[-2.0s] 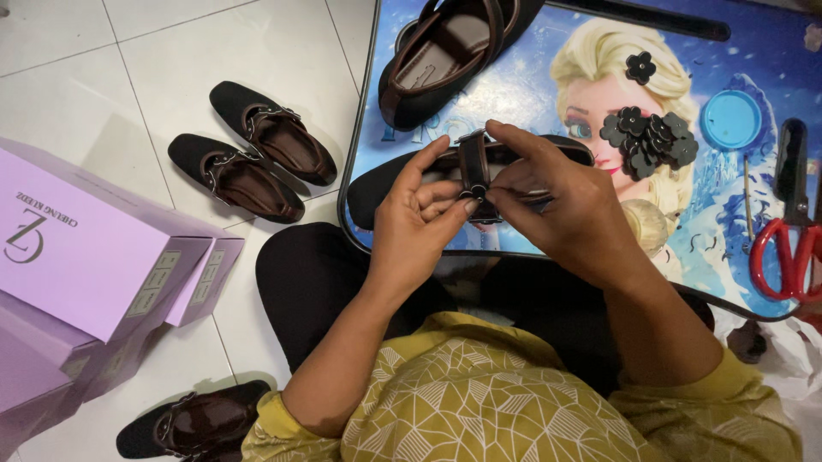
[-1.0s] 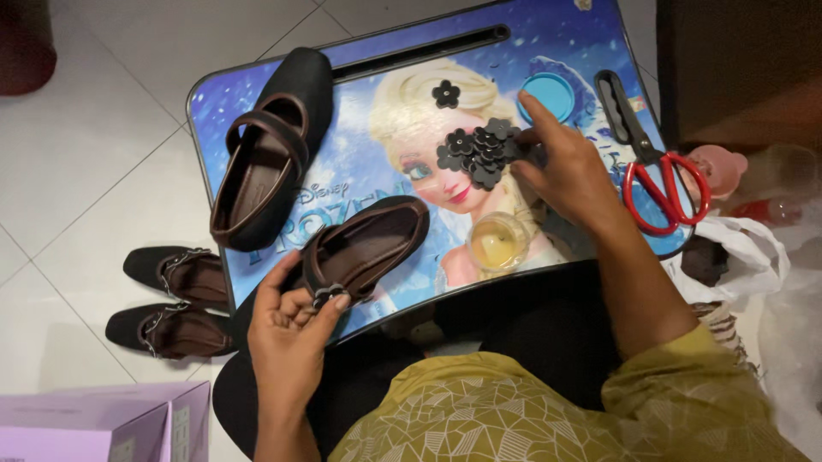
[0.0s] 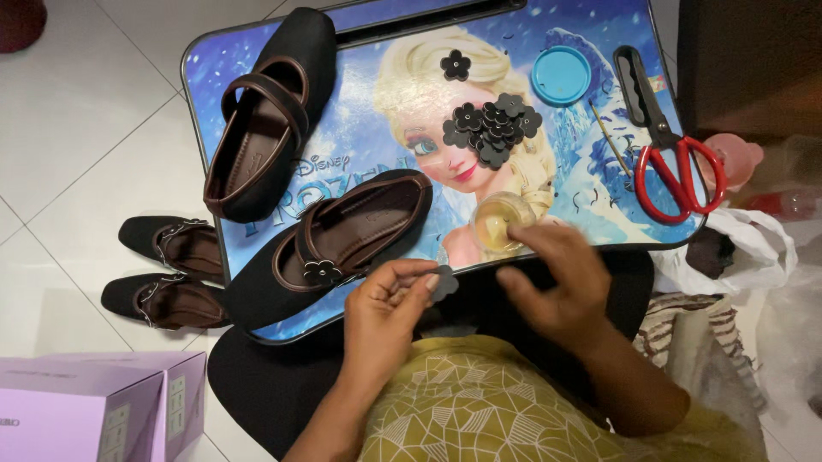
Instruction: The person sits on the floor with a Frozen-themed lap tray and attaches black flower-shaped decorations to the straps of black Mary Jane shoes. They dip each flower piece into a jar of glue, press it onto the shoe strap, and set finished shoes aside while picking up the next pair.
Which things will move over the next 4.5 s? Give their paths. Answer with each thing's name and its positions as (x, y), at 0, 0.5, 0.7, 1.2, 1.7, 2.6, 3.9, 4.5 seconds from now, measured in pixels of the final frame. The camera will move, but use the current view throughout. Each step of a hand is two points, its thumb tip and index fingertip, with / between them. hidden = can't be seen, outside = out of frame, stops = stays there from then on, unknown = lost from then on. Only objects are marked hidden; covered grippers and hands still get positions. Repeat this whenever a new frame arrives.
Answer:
black Mary Jane shoe: (330, 246) (330, 246) (330, 246) (330, 246) (330, 246) (330, 246) (345, 251) (355, 265)
black flower decoration: (443, 282) (433, 277) (437, 279) (461, 283) (452, 294) (436, 299) (384, 277) (383, 297)
left hand: (433, 279)/(435, 268) (423, 285)/(422, 267) (426, 282)/(425, 264) (444, 293)/(444, 254) (437, 300)/(422, 247) (415, 305)/(395, 250) (350, 272)/(311, 225) (367, 307)/(332, 254)
right hand: (496, 267)/(514, 230) (478, 259)/(500, 225) (497, 279)/(522, 243) (500, 314)/(486, 289) (490, 306)/(464, 281) (479, 321)/(462, 307) (408, 275)/(404, 215) (413, 297)/(419, 241)

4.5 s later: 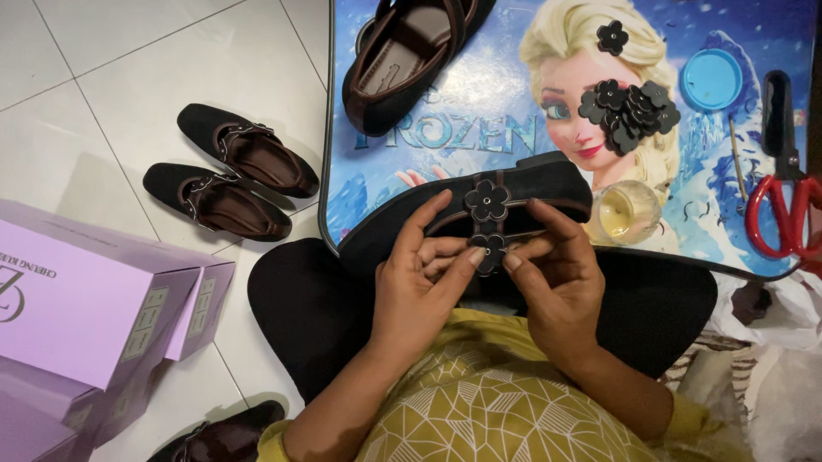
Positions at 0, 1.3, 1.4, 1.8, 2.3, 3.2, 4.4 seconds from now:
black Mary Jane shoe: (465, 212) (466, 214) (466, 213) (466, 214) (468, 212) (453, 174) (375, 259)
black flower decoration: (487, 252) (484, 254) (483, 252) (481, 249) (483, 251) (462, 180) hidden
left hand: (475, 255)/(447, 194) (477, 255)/(446, 200) (476, 252)/(448, 200) (475, 262)/(449, 204) (475, 278)/(447, 197) (446, 183)/(393, 110) (373, 251)/(290, 178)
right hand: (512, 260)/(536, 206) (497, 247)/(549, 180) (497, 253)/(551, 178) (480, 262)/(528, 177) (481, 257)/(533, 174) (455, 192)/(504, 88) (496, 237)/(546, 181)

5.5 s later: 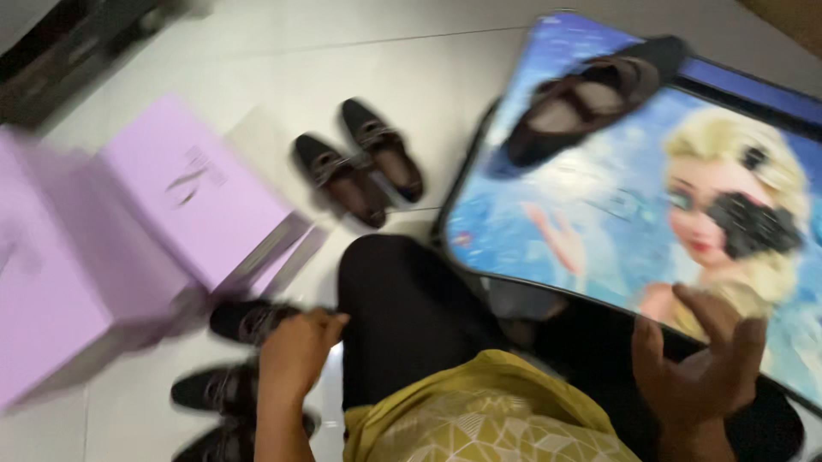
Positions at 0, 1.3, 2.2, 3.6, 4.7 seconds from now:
black flower decoration: hidden (790, 247) (606, 295) (630, 335) (625, 348)
left hand: (344, 313)/(330, 325) (610, 260)/(626, 223) (598, 299)/(606, 280) (616, 331)/(618, 265) (606, 339)/(612, 280)
right hand: (644, 308)/(764, 320) (819, 255)/outside (651, 340)/(696, 314) (659, 364)/(666, 327) (650, 354)/(683, 331)

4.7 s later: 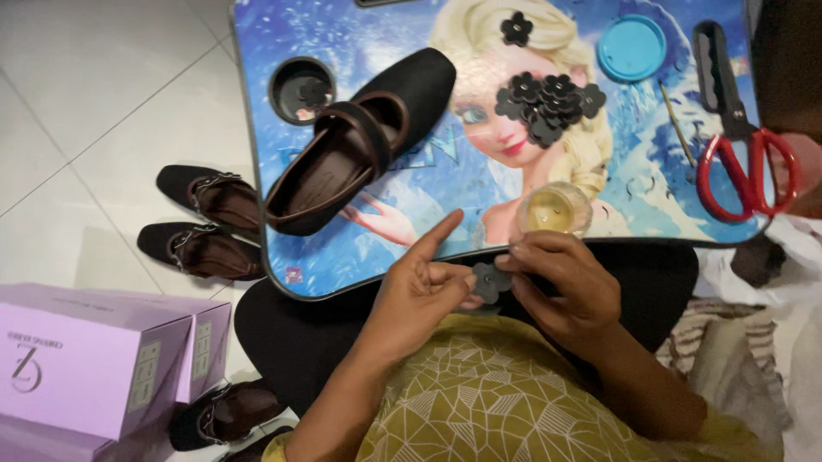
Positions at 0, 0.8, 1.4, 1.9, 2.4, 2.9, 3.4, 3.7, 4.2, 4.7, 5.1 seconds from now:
black Mary Jane shoe: (360, 141) (387, 187) (390, 208) (393, 207) (391, 206) (350, 189) (346, 178) (357, 183) stops
black flower decoration: (489, 281) (396, 240) (395, 243) (397, 238) (391, 234) (384, 219) (376, 198) (387, 206) stops
black flower decoration: hidden hidden hidden hidden hidden hidden hidden hidden (587, 87) (515, 187) (469, 213)
left hand: (470, 282)/(458, 216) (383, 243)/(374, 223) (404, 265)/(385, 243) (403, 252)/(386, 243) (395, 242)/(381, 243) (387, 226)/(359, 217) (375, 201)/(352, 203) (413, 221)/(350, 192) (491, 221)/(482, 192) (508, 183)/(505, 174) (458, 209)/(454, 194)
right hand: (514, 273)/(519, 243) (421, 238)/(420, 163) (410, 246)/(396, 170) (414, 245)/(404, 171) (410, 247)/(408, 170) (633, 168)/(702, 104) (567, 123)/(595, 41) (574, 113)/(598, 33) (570, 107)/(600, 25) (563, 215)/(578, 170) (523, 256)/(548, 213)

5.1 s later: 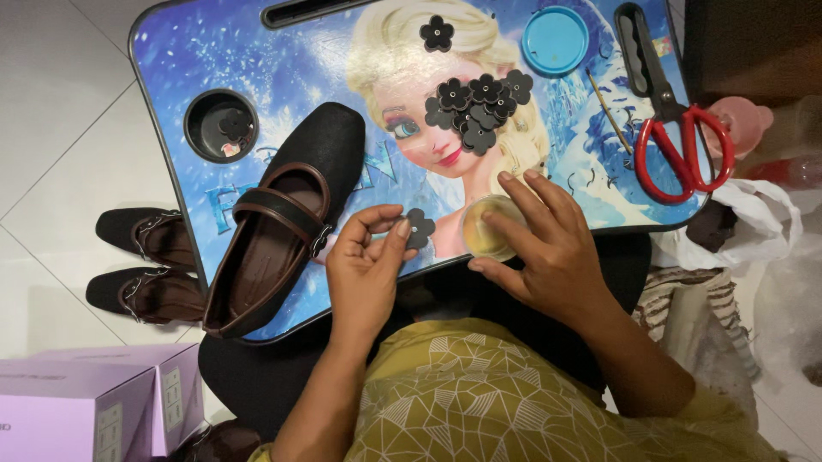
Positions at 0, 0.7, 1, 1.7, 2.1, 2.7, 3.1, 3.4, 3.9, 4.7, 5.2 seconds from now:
black Mary Jane shoe: (285, 218) (285, 218) (285, 218) (285, 218) (285, 218) (285, 218) (285, 218) (288, 212) (288, 205) (314, 264) (311, 265)
black flower decoration: (416, 228) (430, 239) (453, 254) (445, 267) (437, 270) (431, 284) (434, 302) (451, 282) (453, 273) (338, 287) (334, 286)
left hand: (403, 227)/(398, 211) (417, 247)/(413, 221) (435, 265)/(436, 233) (426, 275)/(413, 223) (419, 276)/(404, 223) (407, 290)/(397, 235) (393, 284)/(391, 237) (290, 219)/(301, 183) (324, 239)/(281, 212) (352, 323)/(323, 290) (346, 300)/(329, 292)
right hand: (475, 266)/(493, 221) (484, 301)/(502, 268) (491, 284)/(473, 261) (478, 288)/(453, 273) (477, 296)/(450, 274) (481, 266)/(466, 252) (465, 282)/(469, 254) (483, 273)/(497, 228) (484, 269)/(501, 219) (363, 273)/(339, 196) (365, 272)/(338, 197)

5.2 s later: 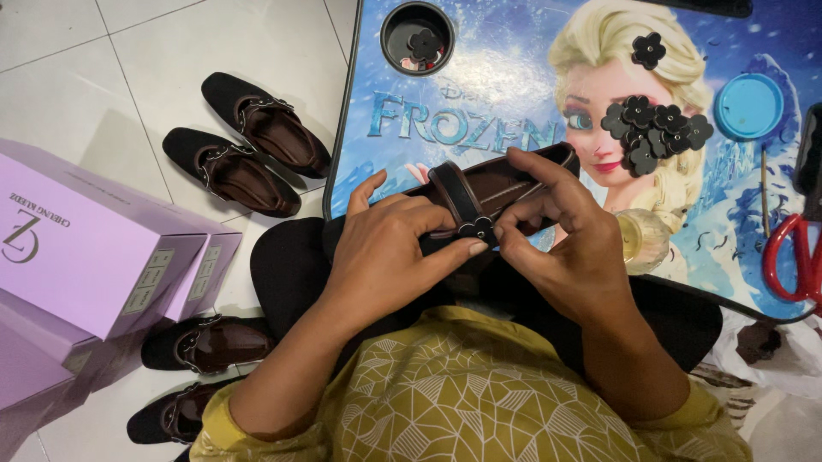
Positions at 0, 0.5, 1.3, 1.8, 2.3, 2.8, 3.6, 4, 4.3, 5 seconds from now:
black Mary Jane shoe: (456, 205) (457, 211) (432, 182) (427, 185) (451, 187) stops
black flower decoration: (478, 232) (480, 247) (454, 220) (446, 228) (469, 229) stops
black flower decoration: hidden hidden hidden hidden hidden hidden (634, 226) (551, 249) (531, 258) (533, 263)
left hand: (478, 250)/(454, 237) (473, 257)/(455, 247) (457, 225)/(427, 224) (446, 234)/(416, 218) (544, 282)/(555, 267) (542, 274)/(551, 260) (590, 285)/(614, 262) (536, 255)/(557, 230) (520, 261)/(534, 232) (516, 266)/(517, 218)
right hand: (502, 234)/(518, 155) (498, 250)/(526, 164) (695, 193)/(774, 134) (624, 180)/(668, 98) (674, 181)/(759, 114) (649, 182)/(731, 112) (664, 241)/(725, 169) (605, 276)/(638, 241) (576, 275)/(614, 246) (575, 319)/(603, 297)

